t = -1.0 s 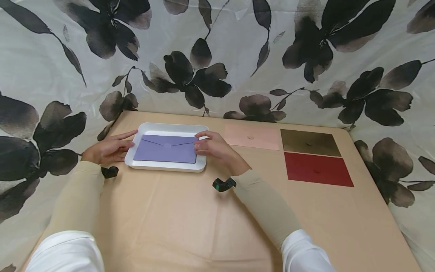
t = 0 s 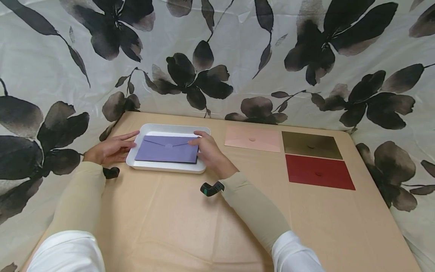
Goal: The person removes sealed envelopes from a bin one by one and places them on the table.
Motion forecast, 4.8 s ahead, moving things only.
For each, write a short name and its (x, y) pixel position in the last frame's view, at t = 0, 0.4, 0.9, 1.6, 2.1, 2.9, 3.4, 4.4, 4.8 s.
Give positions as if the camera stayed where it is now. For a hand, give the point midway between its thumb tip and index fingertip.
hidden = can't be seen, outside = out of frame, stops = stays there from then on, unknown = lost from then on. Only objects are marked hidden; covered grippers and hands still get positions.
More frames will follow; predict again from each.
right hand: (189, 137) (191, 138) (191, 140) (187, 141) (189, 142) (193, 141) (190, 139) (201, 140) (214, 140)

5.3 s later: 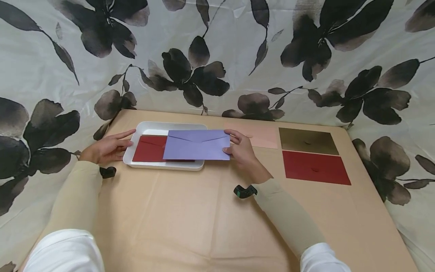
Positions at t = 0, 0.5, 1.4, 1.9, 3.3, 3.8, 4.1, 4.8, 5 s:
right hand: (222, 140) (229, 143) (237, 146) (242, 147) (252, 151) (254, 151) (256, 151) (260, 152) (261, 153)

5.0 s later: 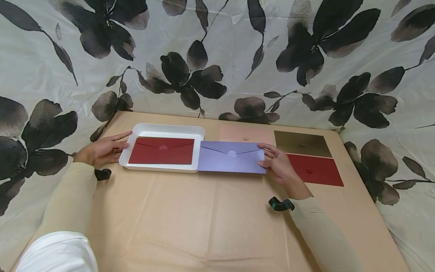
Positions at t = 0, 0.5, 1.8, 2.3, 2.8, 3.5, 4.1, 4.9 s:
right hand: (257, 154) (260, 154) (267, 157) (270, 157) (271, 158) (274, 158) stops

